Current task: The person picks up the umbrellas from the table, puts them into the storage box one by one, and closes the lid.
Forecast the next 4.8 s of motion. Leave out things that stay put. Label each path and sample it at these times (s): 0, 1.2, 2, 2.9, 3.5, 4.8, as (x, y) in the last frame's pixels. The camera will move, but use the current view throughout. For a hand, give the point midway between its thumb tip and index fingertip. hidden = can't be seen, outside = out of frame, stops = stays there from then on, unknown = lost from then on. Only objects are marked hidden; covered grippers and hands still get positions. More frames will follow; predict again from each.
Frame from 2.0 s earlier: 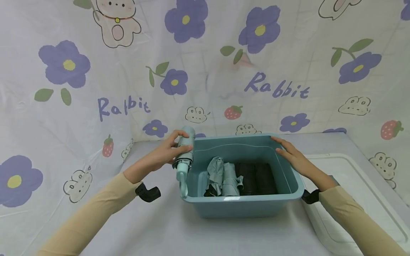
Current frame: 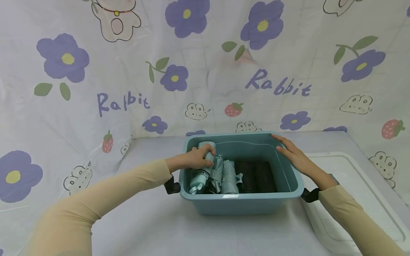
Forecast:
light blue folded umbrella: (202, 168) (200, 176) (202, 182) (203, 183) (204, 183) (200, 177)
left hand: (215, 157) (215, 158) (217, 161) (216, 166) (217, 164) (214, 155)

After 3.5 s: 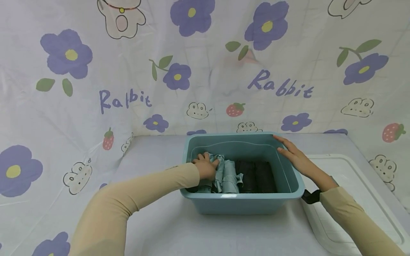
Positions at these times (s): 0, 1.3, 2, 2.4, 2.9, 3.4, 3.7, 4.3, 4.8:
white box lid with gray handle: (356, 203) (356, 203) (356, 203) (339, 196) (339, 189) (340, 164) (339, 156) (319, 150) (285, 154)
left hand: (218, 164) (216, 155) (195, 148) (190, 148) (189, 149) unknown
right hand: (272, 140) (278, 136) (311, 156) (322, 179) (328, 177) (333, 153) (332, 146) (313, 143) (284, 148)

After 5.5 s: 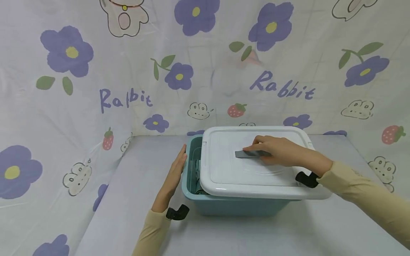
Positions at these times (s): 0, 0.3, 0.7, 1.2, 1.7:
white box lid with gray handle: (259, 159) (248, 161) (242, 164) stops
right hand: (252, 153) (241, 153) (238, 153) (278, 146) unknown

